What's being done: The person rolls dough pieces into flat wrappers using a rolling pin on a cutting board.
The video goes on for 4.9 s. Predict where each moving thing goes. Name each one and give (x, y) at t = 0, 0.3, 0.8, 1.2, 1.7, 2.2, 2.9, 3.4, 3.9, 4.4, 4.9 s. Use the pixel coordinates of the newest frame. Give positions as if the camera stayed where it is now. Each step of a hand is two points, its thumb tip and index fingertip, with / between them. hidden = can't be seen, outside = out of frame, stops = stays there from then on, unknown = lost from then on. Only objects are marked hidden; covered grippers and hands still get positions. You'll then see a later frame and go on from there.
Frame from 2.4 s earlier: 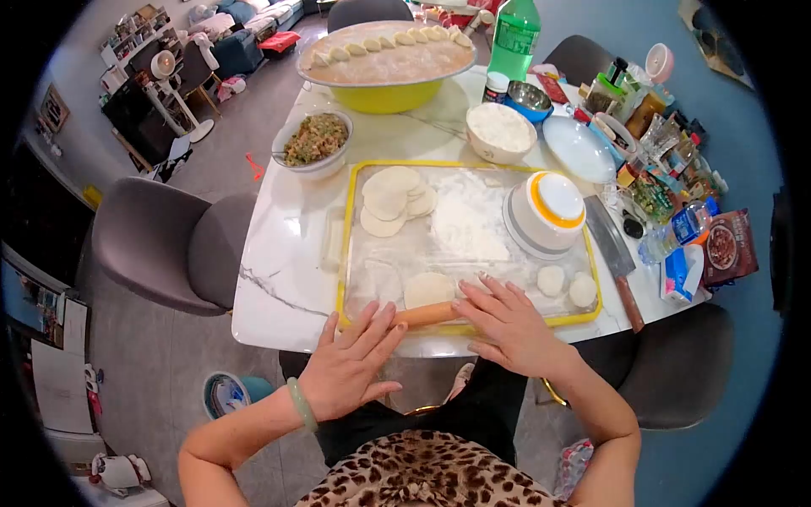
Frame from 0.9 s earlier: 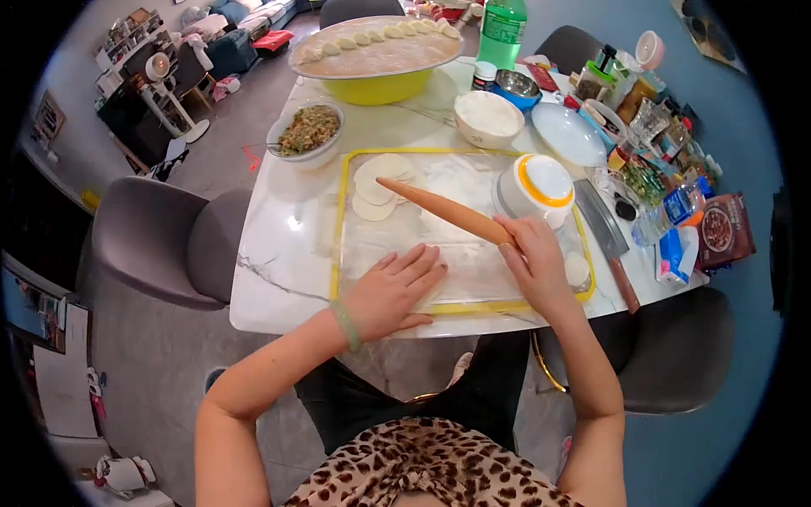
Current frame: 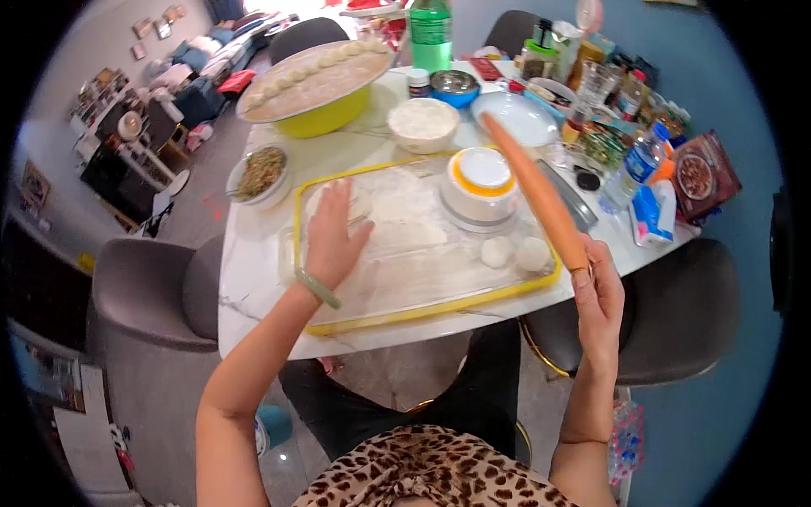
wooden rolling pin: (542, 199) (567, 209) (515, 206) (402, 243) (363, 273) (360, 290) (368, 302) (359, 281) (361, 268) (364, 298) (359, 284)
round dough piece: (495, 251) (452, 259) (375, 273) (371, 273) (372, 280) stops
left hand: (351, 199)/(337, 160) (491, 245)/(494, 225) (344, 258)/(349, 230) (364, 298)/(364, 250) (320, 286)/(311, 239) (319, 331)/(310, 275) (334, 353)/(317, 294) (330, 319)/(306, 263) (323, 294)/(300, 238) (328, 346)/(313, 286) (327, 324)/(311, 269)
right hand: (563, 250)/(561, 222) (578, 261)/(574, 236) (534, 256)/(532, 229) (435, 260)/(428, 233) (393, 273)/(377, 247) (396, 291)/(371, 256) (404, 289)/(384, 257) (385, 275)/(366, 245) (388, 257)/(369, 228) (403, 297)/(381, 264) (396, 282)/(374, 248)

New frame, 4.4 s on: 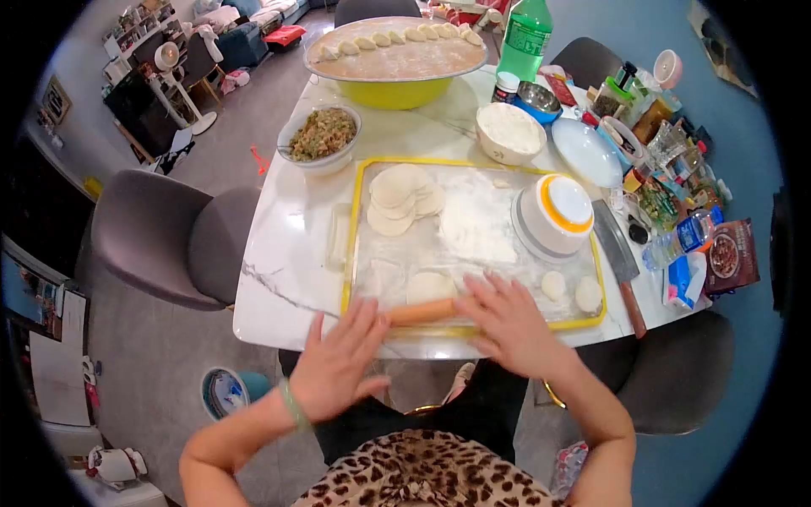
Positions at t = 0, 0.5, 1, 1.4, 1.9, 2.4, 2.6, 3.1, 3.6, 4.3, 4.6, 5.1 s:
wooden rolling pin: (423, 312) (420, 296) (417, 268) (475, 239) (545, 240) (627, 267) (614, 269) (433, 290) (411, 270) (413, 278) (416, 293) (417, 278)
round dough piece: (430, 289) (430, 289) (430, 289) (399, 250) (361, 201) (393, 187) stops
left hand: (370, 355)/(370, 289) (373, 331)/(369, 268) (371, 286)/(360, 226) (427, 318)/(444, 263) (355, 167)/(364, 167) (541, 304)/(559, 271) (483, 328)/(506, 280) (366, 319)/(353, 252) (375, 287)/(360, 226) (374, 304)/(359, 237) (372, 332)/(365, 270) unknown
right hand: (461, 317)/(448, 279) (456, 299)/(444, 260) (452, 256)/(437, 233) (507, 249)/(505, 218) (575, 275)/(574, 240) (631, 310)/(638, 279) (620, 311)/(627, 280) (469, 279)/(456, 257) (444, 269)/(427, 231) (441, 273)/(426, 232) (448, 293)/(433, 254) (449, 270)/(437, 235)

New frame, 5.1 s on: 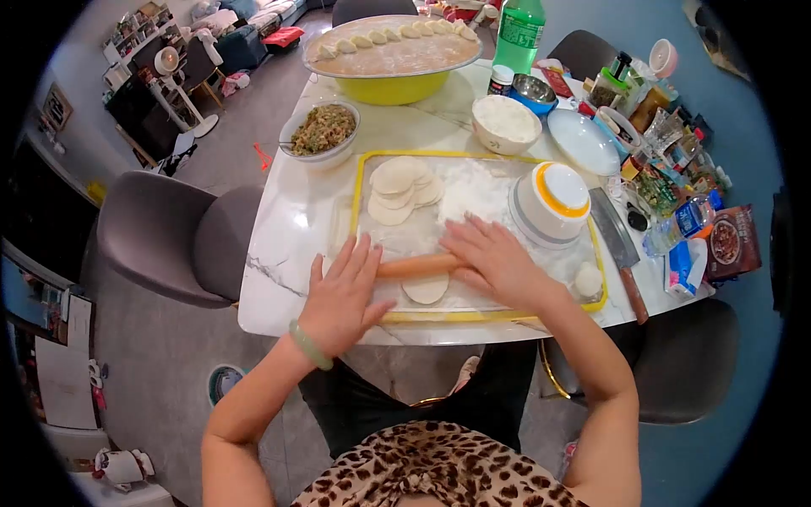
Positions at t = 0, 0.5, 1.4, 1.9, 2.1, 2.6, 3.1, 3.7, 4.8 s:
wooden rolling pin: (418, 265) (426, 301) (416, 276) (418, 259) (440, 238) (528, 235) (620, 258) (623, 255) (564, 245)
round dough piece: (424, 283) (424, 283) (424, 283) (424, 283) (424, 283) (431, 283) (402, 175) stops
right hand: (449, 257)/(436, 222) (467, 305)/(449, 267) (458, 266)/(438, 237) (454, 245)/(440, 221) (470, 229)/(461, 208) (555, 264)/(555, 233) (625, 298)/(631, 271) (620, 299)/(626, 272) (576, 283)/(578, 254)

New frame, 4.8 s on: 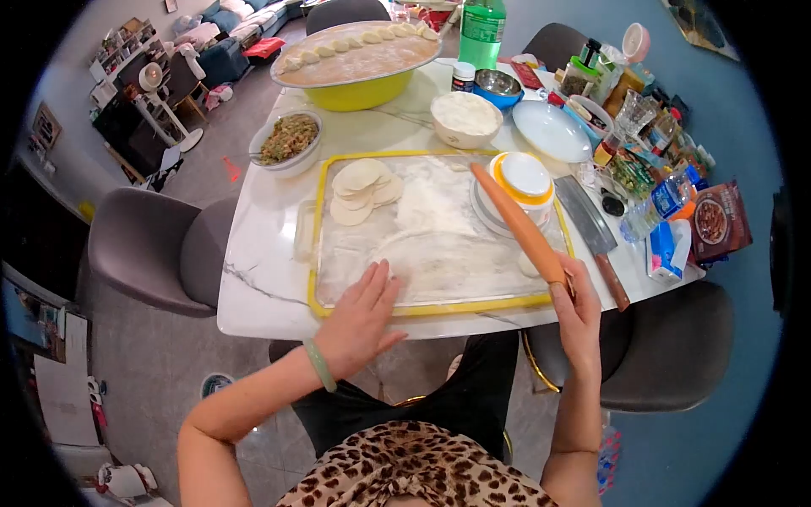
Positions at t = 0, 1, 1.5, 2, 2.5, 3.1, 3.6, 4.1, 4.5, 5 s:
wooden rolling pin: (525, 231) (405, 265) (402, 293) (395, 258) (408, 290) (392, 257) (393, 256) (406, 284) (439, 218) (468, 215)
round dough piece: hidden (401, 273) (401, 273) (401, 273) (401, 273) (401, 273) (401, 273) (401, 273) (411, 277) (379, 277)
left hand: (386, 316)/(384, 259) (362, 291)/(353, 229) (362, 334)/(356, 269) (356, 288)/(342, 228) (359, 339)/(349, 274) (352, 273)/(335, 212) (347, 275)/(332, 212) (356, 337)/(352, 272) (401, 305)/(409, 239) (362, 247)/(371, 242)
right hand: (540, 268)/(541, 239) (439, 256)/(424, 227) (436, 293)/(417, 258) (427, 247)/(411, 211) (448, 285)/(431, 251) (429, 255)/(411, 219) (433, 249)/(416, 216) (445, 277)/(428, 244) (466, 220)/(462, 195) (500, 236)/(497, 204)

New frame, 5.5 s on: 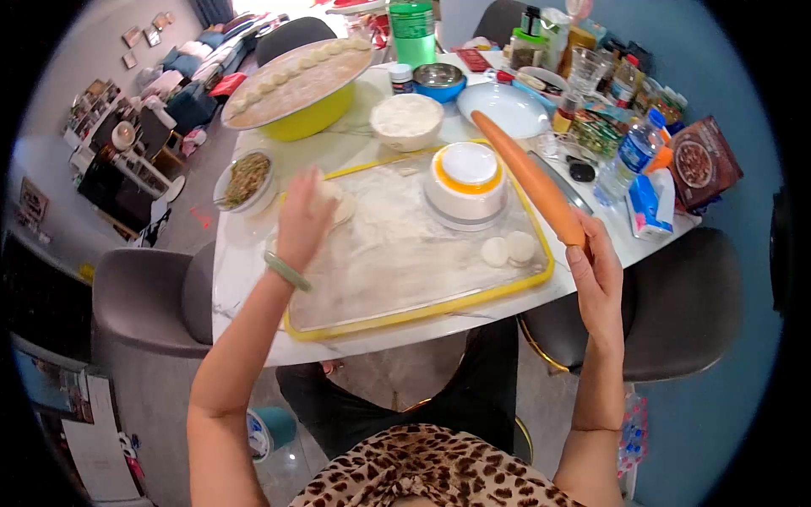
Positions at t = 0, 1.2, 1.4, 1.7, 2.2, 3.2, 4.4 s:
wooden rolling pin: (536, 185) (407, 221) (376, 247) (355, 280) (355, 296) stops
round dough piece: (331, 200) (311, 195) stops
left hand: (315, 175)/(305, 145) (366, 300)/(347, 247) (359, 318)/(337, 259) (323, 310)/(303, 251) (333, 330)/(312, 270) (332, 337)/(315, 279) (332, 330)/(310, 275)
right hand: (556, 231)/(558, 197) (442, 247)/(430, 214) (413, 244)/(396, 216) (392, 270)/(369, 246) (386, 284)/(363, 254) (404, 289)/(377, 254) (394, 285)/(370, 258)

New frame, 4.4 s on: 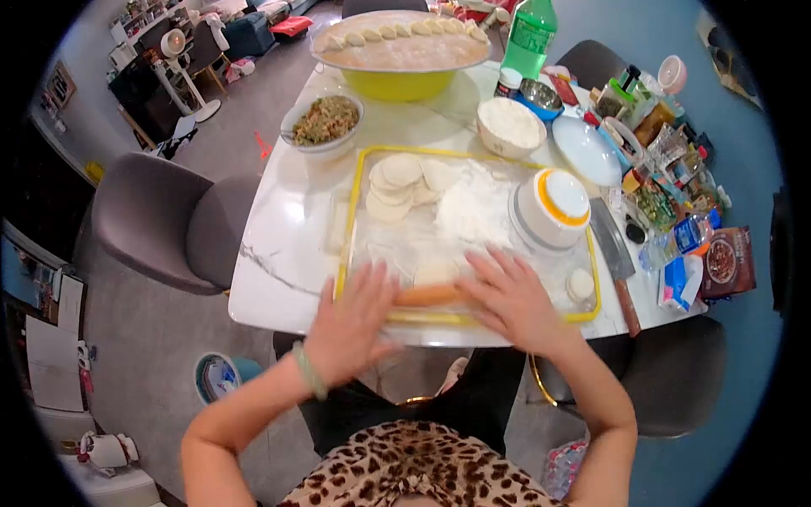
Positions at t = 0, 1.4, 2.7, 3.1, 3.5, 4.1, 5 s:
wooden rolling pin: (428, 295) (504, 239) (641, 271) (622, 260) (499, 236) (399, 259) (411, 282)
round dough piece: (579, 284) hidden hidden hidden (418, 270) stops
left hand: (384, 323)/(379, 259) (427, 306)/(453, 266) (569, 281)/(580, 270) (464, 264)/(483, 246) (396, 310)/(409, 247) (360, 274)/(352, 215) (364, 324)/(356, 261)
right hand: (465, 294)/(451, 260) (537, 264)/(537, 231) (637, 314)/(645, 286) (622, 298)/(623, 273) (527, 260)/(528, 229) (438, 261)/(418, 228) (443, 279)/(428, 246)

